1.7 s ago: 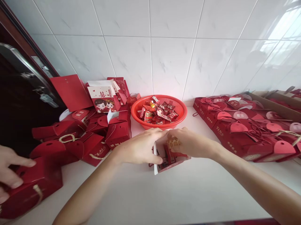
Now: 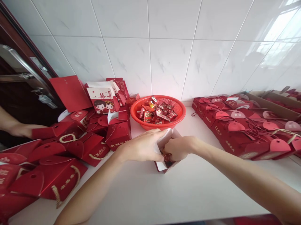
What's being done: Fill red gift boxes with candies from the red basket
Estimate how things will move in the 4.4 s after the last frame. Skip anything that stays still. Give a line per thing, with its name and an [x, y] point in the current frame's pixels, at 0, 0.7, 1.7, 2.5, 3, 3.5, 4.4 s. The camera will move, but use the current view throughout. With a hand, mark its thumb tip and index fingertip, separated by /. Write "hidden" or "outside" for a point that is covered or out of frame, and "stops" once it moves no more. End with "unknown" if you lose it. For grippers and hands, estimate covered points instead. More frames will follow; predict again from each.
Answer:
small red gift box with red cord handles: [168, 154] [168, 152] [175, 151] [174, 152] [175, 151] [175, 153] [174, 165]
yellow and red snack packet: [168, 156] [170, 149] hidden hidden hidden hidden hidden
left hand: [163, 159]/[172, 130] [169, 149]/[168, 127] [173, 143]/[173, 132] [174, 147]/[176, 141] [173, 146]/[177, 140] [167, 150]/[170, 131] [181, 144]/[179, 116]
right hand: [173, 160]/[179, 161] [182, 152]/[178, 149] [177, 150]/[174, 143] [182, 140]/[176, 136] [180, 143]/[175, 140] [178, 145]/[174, 138] [174, 134]/[169, 123]

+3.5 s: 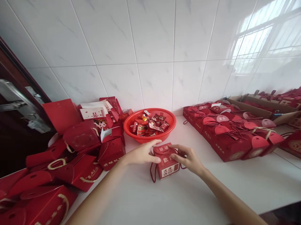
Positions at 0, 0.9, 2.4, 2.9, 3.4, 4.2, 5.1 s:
small red gift box with red cord handles: [166, 161] [159, 169] [300, 162] hidden hidden [268, 156] [268, 156]
red gift box with gold emblem and beige rope handle: [81, 136] [81, 136] [81, 136] [81, 136] [83, 137] [170, 150] [175, 161]
left hand: [161, 161]/[163, 141] [168, 151]/[167, 125] unknown
right hand: [170, 154]/[167, 148] [164, 143]/[159, 133] [283, 141]/[292, 140] [170, 183]/[171, 188] [159, 203]/[161, 209] [184, 136]/[177, 136] [175, 151]/[171, 146]

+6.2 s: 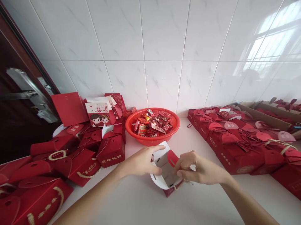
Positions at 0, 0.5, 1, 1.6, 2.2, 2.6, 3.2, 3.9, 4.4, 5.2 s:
red gift box with gold emblem and beige rope handle: [168, 171] [168, 172] [170, 167] [162, 160] [159, 163] stops
handful of red wrapped candies: hidden hidden hidden hidden hidden hidden [160, 123] [164, 117] [166, 117] [170, 114]
left hand: [163, 174]/[164, 147] [166, 179]/[163, 148] [164, 171]/[158, 143] [155, 162]/[149, 142] [148, 126]/[148, 128] [145, 135]/[150, 125] [152, 129]/[150, 127] [164, 112]/[162, 113] [164, 116]/[164, 116] [158, 130]/[160, 125]
right hand: [179, 176]/[195, 179] [183, 181]/[176, 172] [179, 178]/[176, 145] [169, 164]/[165, 144] [170, 118]/[169, 120] [161, 123]/[160, 123] [161, 123]/[160, 123] [161, 118]/[163, 112] [165, 116]/[166, 116] [171, 112]/[171, 113]

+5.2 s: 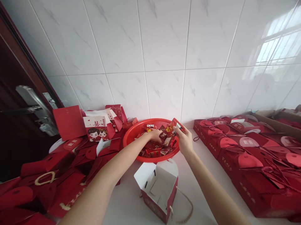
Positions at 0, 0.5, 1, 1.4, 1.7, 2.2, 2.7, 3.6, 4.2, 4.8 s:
left hand: [161, 144]/[163, 138] [159, 131]/[161, 130] [163, 135]/[164, 134] [163, 139]/[164, 137] [163, 130]/[164, 132] [164, 125]/[165, 125] [171, 134]/[170, 135] [157, 135]/[159, 134] [160, 125]/[161, 124] [159, 137]/[165, 136]
right hand: [173, 126]/[174, 126] [175, 125]/[174, 126] [178, 125]/[179, 126] [178, 124]/[180, 127] [177, 125]/[179, 127] [171, 128]/[172, 127] [170, 127]/[171, 129] [175, 126]/[177, 126] stops

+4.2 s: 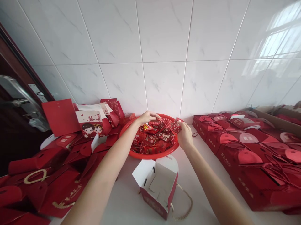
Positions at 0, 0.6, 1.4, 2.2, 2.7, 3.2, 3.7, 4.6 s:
left hand: [158, 120]/[160, 119] [158, 133]/[164, 132] [164, 123]/[165, 120] [142, 142]/[149, 141] [145, 143]/[149, 138] [152, 134]/[154, 129] [158, 122]/[157, 116] [166, 121]/[163, 119]

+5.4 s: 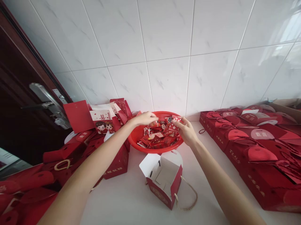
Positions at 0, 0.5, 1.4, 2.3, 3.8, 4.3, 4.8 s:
left hand: [161, 122]/[156, 125] [155, 142]/[154, 137] [156, 122]/[159, 120] [158, 123]/[160, 112] unknown

